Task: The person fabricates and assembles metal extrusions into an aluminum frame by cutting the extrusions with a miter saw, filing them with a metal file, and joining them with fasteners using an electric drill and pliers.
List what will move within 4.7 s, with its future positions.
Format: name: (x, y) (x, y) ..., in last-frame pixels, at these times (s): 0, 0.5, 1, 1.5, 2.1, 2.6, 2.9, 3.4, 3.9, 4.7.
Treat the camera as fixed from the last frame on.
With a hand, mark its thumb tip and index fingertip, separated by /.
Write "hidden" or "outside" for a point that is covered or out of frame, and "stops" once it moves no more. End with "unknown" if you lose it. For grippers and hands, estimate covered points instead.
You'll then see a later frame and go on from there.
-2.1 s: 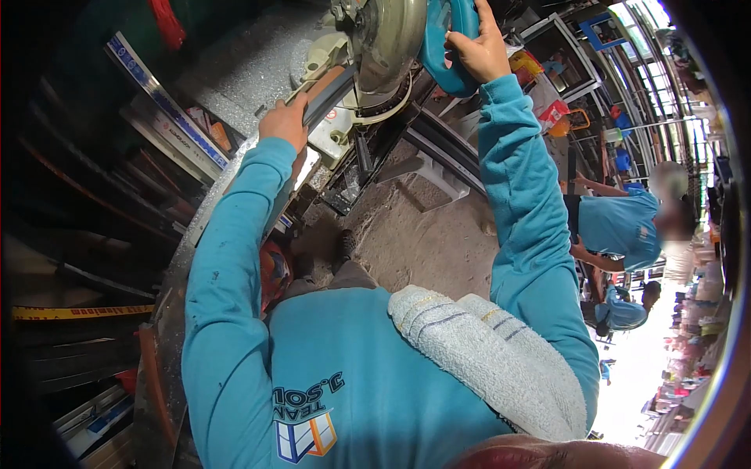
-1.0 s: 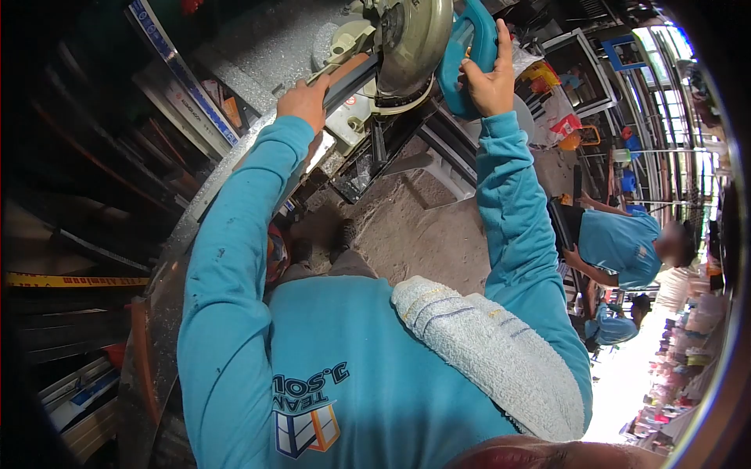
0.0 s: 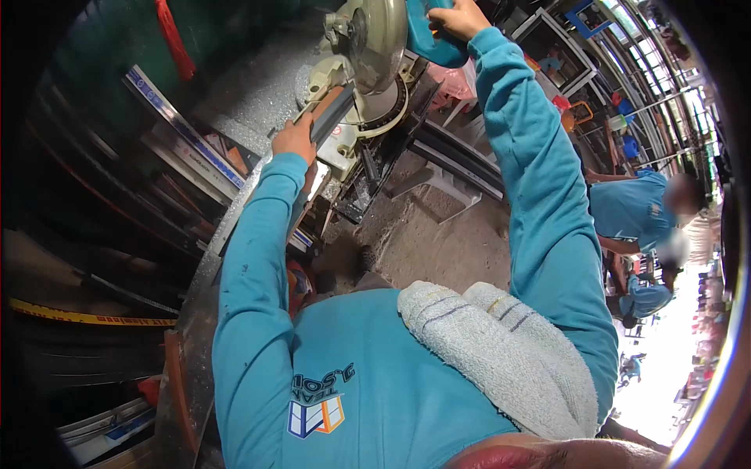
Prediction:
miter saw head with teal handle: (395, 35) (387, 67) (385, 33) outside outside outside outside hidden hidden hidden
dark gray aluminum extrusion: (323, 125) (322, 128) (334, 173) (351, 230) (419, 224) (539, 246) (581, 268) (616, 302) (634, 339) (630, 367)
brown wooden block: (322, 106) (324, 106) (331, 157) (340, 220) (227, 140) hidden hidden hidden hidden hidden
right hand: (434, 15)/outside (414, 93)/(433, 53) unknown

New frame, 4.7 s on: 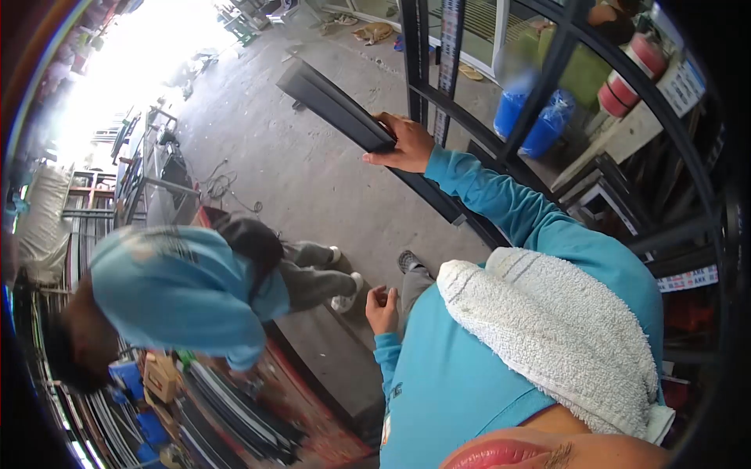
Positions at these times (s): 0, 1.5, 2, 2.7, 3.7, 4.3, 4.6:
dark gray aluminum extrusion: (375, 141) (159, 172) (137, 222) (122, 212) stops
left hand: (392, 288)/(384, 287) (156, 177)/(151, 172) (131, 235)/(128, 236) (119, 230)/(117, 232) (121, 231)/(121, 232) (114, 221)/(114, 220) (121, 224)/(123, 224)
right hand: (367, 159)/(372, 126) (159, 171)/(159, 175) (134, 214)/(132, 218) (126, 208)/(124, 205) (126, 192)/(125, 186) (135, 182)/(137, 170) (137, 184)/(139, 171)

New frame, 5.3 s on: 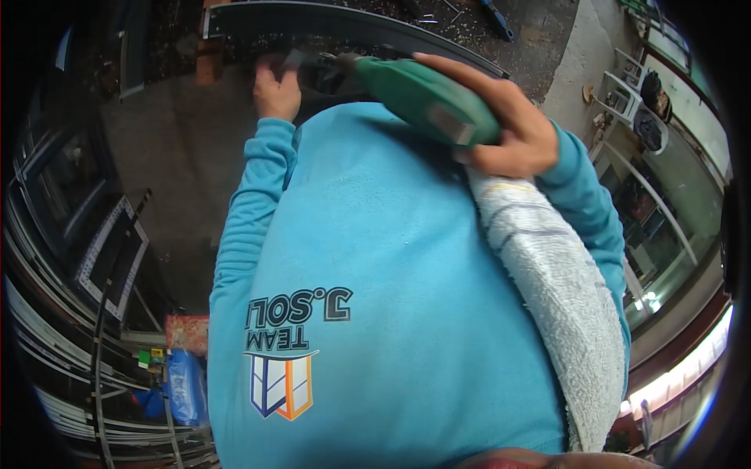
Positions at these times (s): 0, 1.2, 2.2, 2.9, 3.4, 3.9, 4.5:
small metal angle bracket: (293, 61) (288, 64) (293, 62) (293, 64) (304, 67) (336, 71) (338, 46)
green electric drill: (420, 98) (367, 92) (365, 91) (359, 87) (470, 99) (552, 99) (534, 29)
left hand: (294, 65)/(284, 60) (302, 57)/(293, 62) (298, 64)/(291, 63) (299, 64)/(291, 62) (295, 70)/(298, 63) (340, 71)/(337, 67) (353, 45)/(338, 45)
right hand: (476, 149)/(429, 58) (403, 133)/(350, 57) (397, 128)/(348, 55) (396, 124)/(358, 55) (518, 153)/(474, 69) (570, 149)/(565, 82) (521, 44)/(561, 33)

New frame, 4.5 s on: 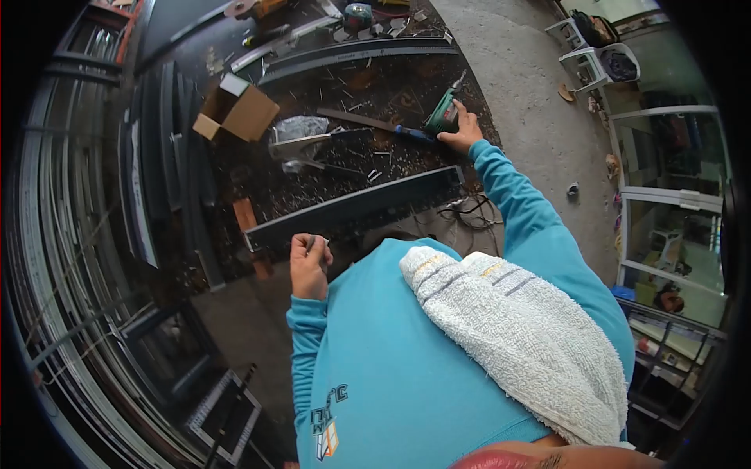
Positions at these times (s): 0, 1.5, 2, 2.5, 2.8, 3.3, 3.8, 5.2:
small metal angle bracket: (312, 242) hidden hidden hidden hidden hidden hidden (439, 253)
green electric drill: (444, 114) (449, 340) (467, 357) (518, 388) (530, 387) (546, 397) (513, 382) (531, 247)
pliers with black and yellow handles: hidden (545, 424) (545, 424) (547, 424) (544, 418) (563, 401) hidden (433, 273)
left hand: (319, 237)/(312, 240) (466, 317)/(471, 320) (487, 346)/(481, 346) (532, 376)/(525, 376) (539, 381)/(535, 378) (556, 392)/(559, 384) (510, 380)/(508, 373) (426, 276)/(410, 273)
right hand: (442, 137)/(457, 99) (472, 364)/(491, 340) (533, 402)/(535, 403) (547, 410)/(545, 418) (551, 413)/(551, 410) (548, 396)/(561, 384) (508, 399)/(519, 376) (558, 264)/(528, 229)

